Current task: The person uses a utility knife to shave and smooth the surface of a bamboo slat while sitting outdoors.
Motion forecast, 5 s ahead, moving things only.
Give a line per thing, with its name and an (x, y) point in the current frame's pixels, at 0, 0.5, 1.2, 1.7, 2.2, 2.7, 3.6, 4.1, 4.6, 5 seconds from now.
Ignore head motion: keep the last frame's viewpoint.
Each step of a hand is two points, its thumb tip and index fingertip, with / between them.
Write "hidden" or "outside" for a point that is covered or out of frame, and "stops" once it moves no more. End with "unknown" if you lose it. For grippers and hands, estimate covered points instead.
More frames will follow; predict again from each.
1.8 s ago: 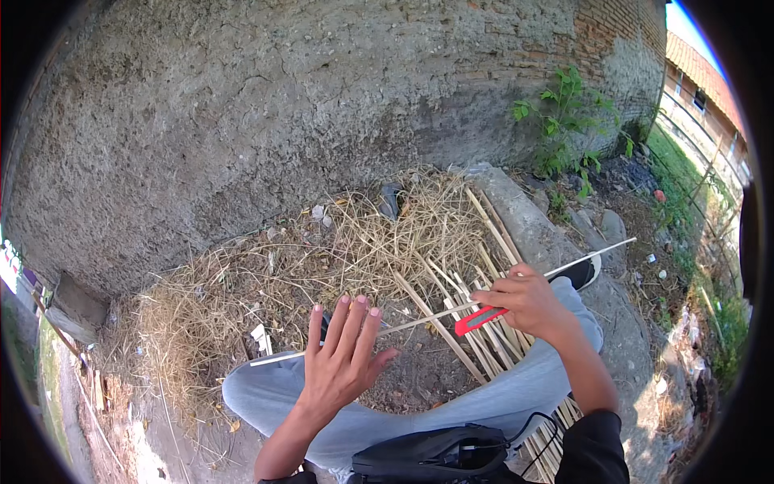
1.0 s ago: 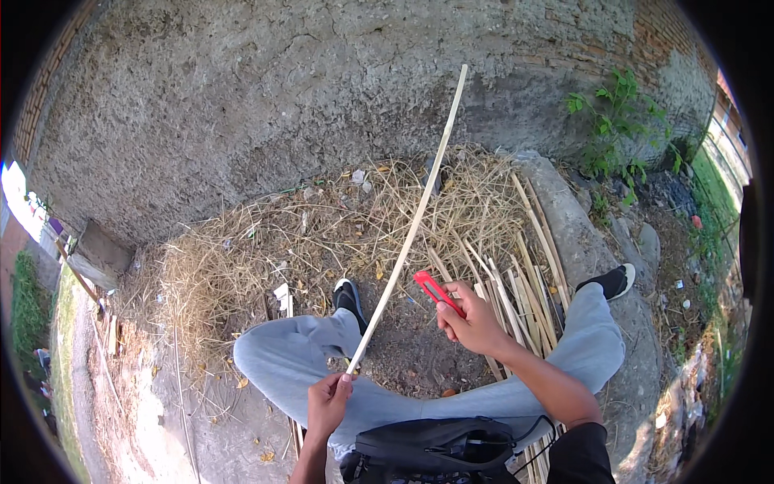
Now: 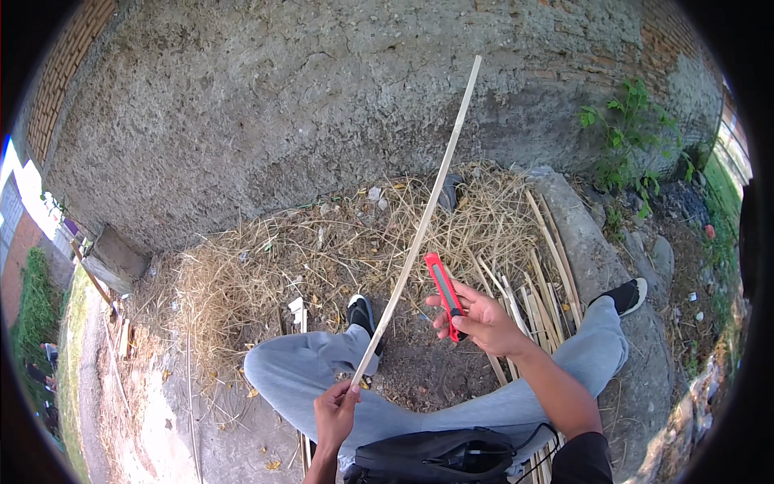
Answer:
long bamboo slat: (422, 230) (432, 231) (431, 236) (437, 242) (439, 240) (438, 234) (465, 288) (428, 284) (419, 276) (413, 299)
red utility knife: (446, 296) (448, 307) (455, 302) (452, 306) (458, 292) (462, 293) (481, 278) (449, 270) (456, 269) (465, 275)
left hand: (354, 387)/(357, 384) (363, 386)/(368, 384) (363, 387)/(368, 386) (366, 387)/(370, 385) (366, 387)/(372, 385) (366, 387)/(370, 386) (367, 399)/(373, 395) (420, 308)/(418, 305) (404, 298)/(426, 310) (407, 308)/(416, 310)
right hand: (452, 321)/(441, 279) (454, 342)/(442, 292) (462, 331)/(455, 282) (470, 337)/(458, 286) (473, 319)/(465, 288) (473, 313)/(468, 286) (455, 290)/(452, 288) (433, 286)/(437, 279) (459, 276)/(457, 269) (460, 278)/(462, 269)

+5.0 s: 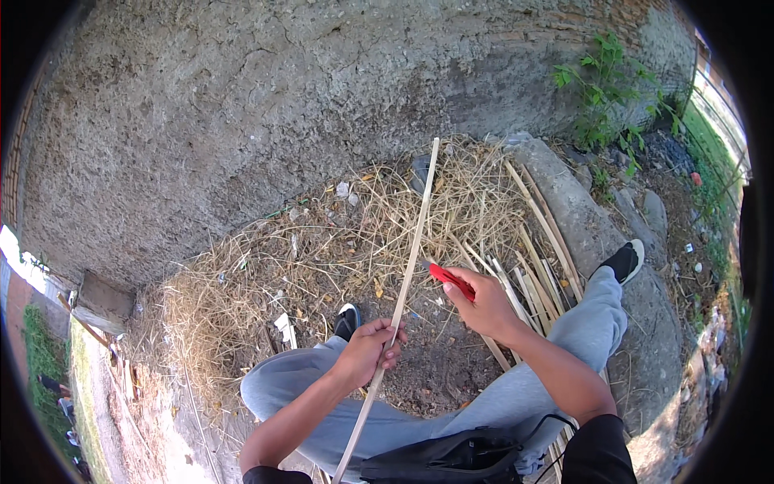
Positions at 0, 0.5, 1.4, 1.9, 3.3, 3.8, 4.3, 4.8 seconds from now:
long bamboo slat: (398, 315) (409, 308) (421, 303) (442, 309) (431, 306) (457, 313) (448, 310) (438, 323)
red utility knife: (452, 281) (449, 320) (435, 327) (483, 279) (442, 333) (500, 280) (492, 281) (498, 272)
left hand: (392, 326)/(402, 327) (400, 332)/(412, 339) (405, 342)/(419, 348) (412, 359)/(424, 368) (404, 350)/(418, 362) (413, 372)/(425, 384) (396, 376)/(410, 391) (381, 410)/(389, 411)
right hand: (447, 287)/(448, 274) (444, 328)/(443, 306) (439, 338)/(441, 317) (482, 286)/(486, 267) (444, 343)/(446, 321) (499, 288)/(505, 269) (494, 289)/(499, 270) (502, 280)/(506, 262)

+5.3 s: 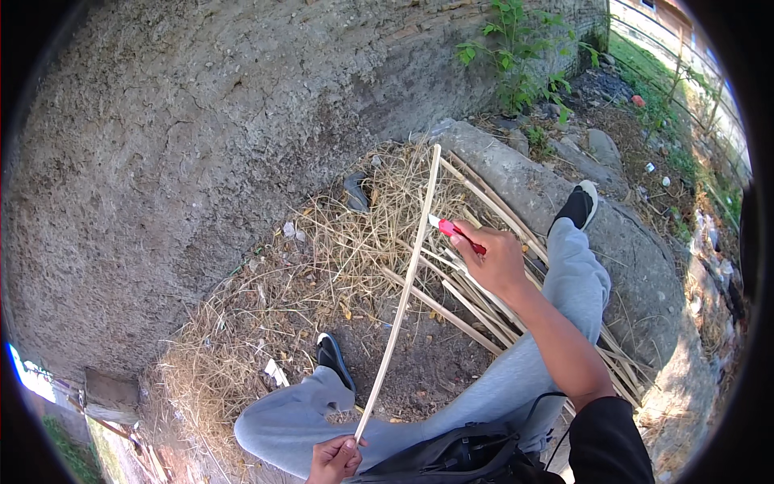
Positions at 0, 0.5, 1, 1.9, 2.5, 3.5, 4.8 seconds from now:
long bamboo slat: (395, 329) (393, 321) (384, 332) (383, 360) (376, 374) (378, 346) (381, 386)
red utility knife: (457, 234) (451, 247) (433, 256) (441, 235) (444, 251) (417, 290) (441, 243)
left hand: (352, 439)/(361, 446) (343, 440)/(353, 448) (341, 450)/(343, 464) (338, 477)/outside (346, 451)/(355, 458) (349, 454)/(355, 447) outside
right hand: (456, 238)/(457, 223) (451, 252)/(448, 233) (437, 266)/(436, 245) (445, 243)/(445, 226) (441, 258)/(441, 244) (418, 300)/(415, 280) (438, 250)/(440, 234)

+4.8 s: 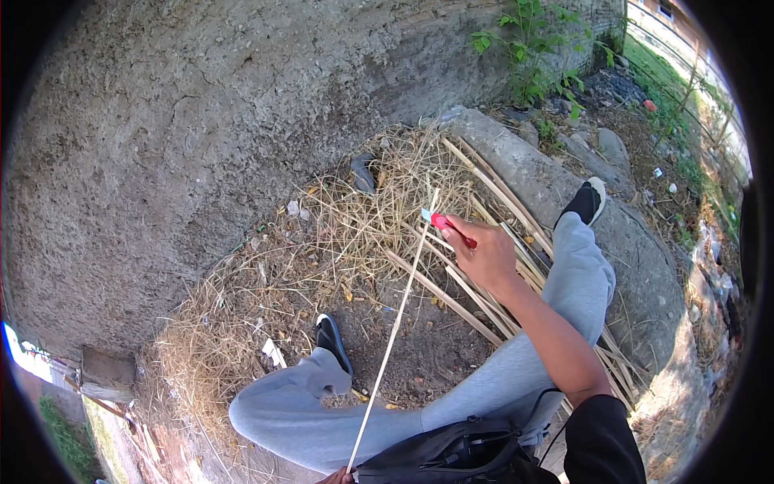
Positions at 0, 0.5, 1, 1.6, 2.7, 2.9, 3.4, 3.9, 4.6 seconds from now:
long bamboo slat: (381, 371) (355, 392) (374, 352) (374, 353) (375, 408) (359, 383) (363, 346) (381, 344) (371, 353)
red utility knife: (450, 227) (480, 195) (421, 277) (409, 290) (465, 214) (451, 229) (411, 291) stops
left hand: (346, 474)/(353, 474) outside/(335, 483) (345, 452)/(356, 463) (346, 458)/(354, 457) outside (337, 474)/(351, 476) (346, 447)/(356, 462) (347, 451)/(358, 461) (348, 469)/(349, 461)
right hand: (447, 234)/(448, 218) (477, 203)/(479, 193) (422, 283)/(420, 264) (412, 299)/(411, 280) (463, 218)/(466, 210) (450, 234)/(451, 228) (410, 300)/(407, 288) (408, 305)/(406, 287) (411, 300)/(411, 279)

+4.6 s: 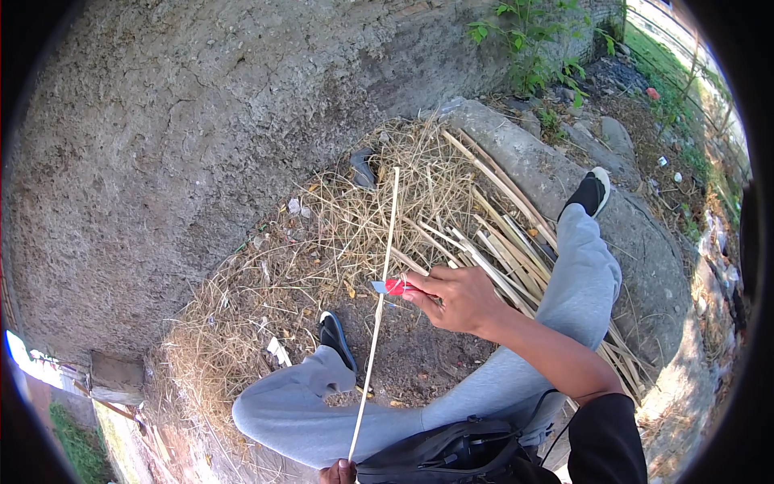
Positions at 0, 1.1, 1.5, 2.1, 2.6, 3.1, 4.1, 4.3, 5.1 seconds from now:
long bamboo slat: (373, 351) (382, 382) (368, 405) (266, 395) (253, 162) (481, 151) (385, 222) (385, 220) (383, 235)
red utility knife: (405, 288) (434, 234) (479, 183) (452, 238) (433, 264) (472, 224) (403, 303) (404, 306) (401, 310)
left hand: (350, 467)/(351, 459) outside outside (235, 419)/(232, 416) (266, 277)/(229, 241) (422, 304)/(411, 294) (378, 334)/(394, 341) (376, 336)/(393, 346) (373, 344)/(388, 359)
right hand: (408, 299)/(408, 277) (436, 240)/(437, 224) (477, 191)/(480, 184) (441, 256)/(450, 242) (406, 283)/(412, 281) (437, 239)/(437, 240) (408, 312)/(404, 290) (407, 315)/(404, 292) (408, 318)/(405, 297)

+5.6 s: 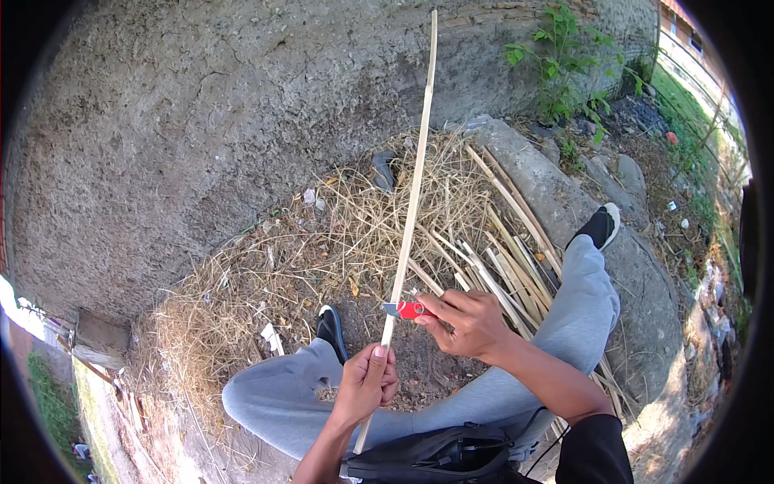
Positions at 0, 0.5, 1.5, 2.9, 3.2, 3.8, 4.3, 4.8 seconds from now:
long bamboo slat: (408, 236) (427, 253) (410, 296) (397, 357) (392, 373) (355, 311) (385, 242) (398, 235)
red utility knife: (416, 311) (461, 245) (473, 225) (511, 190) (534, 181) (458, 229) (398, 324) (398, 326)
left hand: (381, 346)/(393, 362) (368, 367)/(376, 385) (325, 449)/(329, 463) outside outside (296, 463)/(305, 462) (353, 379)/(364, 380) (372, 361)/(379, 366)
right hand: (421, 318)/(423, 298) (460, 251)/(465, 233) (480, 227)/(484, 212) (511, 190)/(515, 185) (535, 182)/(535, 192) (459, 237)/(465, 236) (399, 335)/(402, 317) (400, 337)/(407, 316)

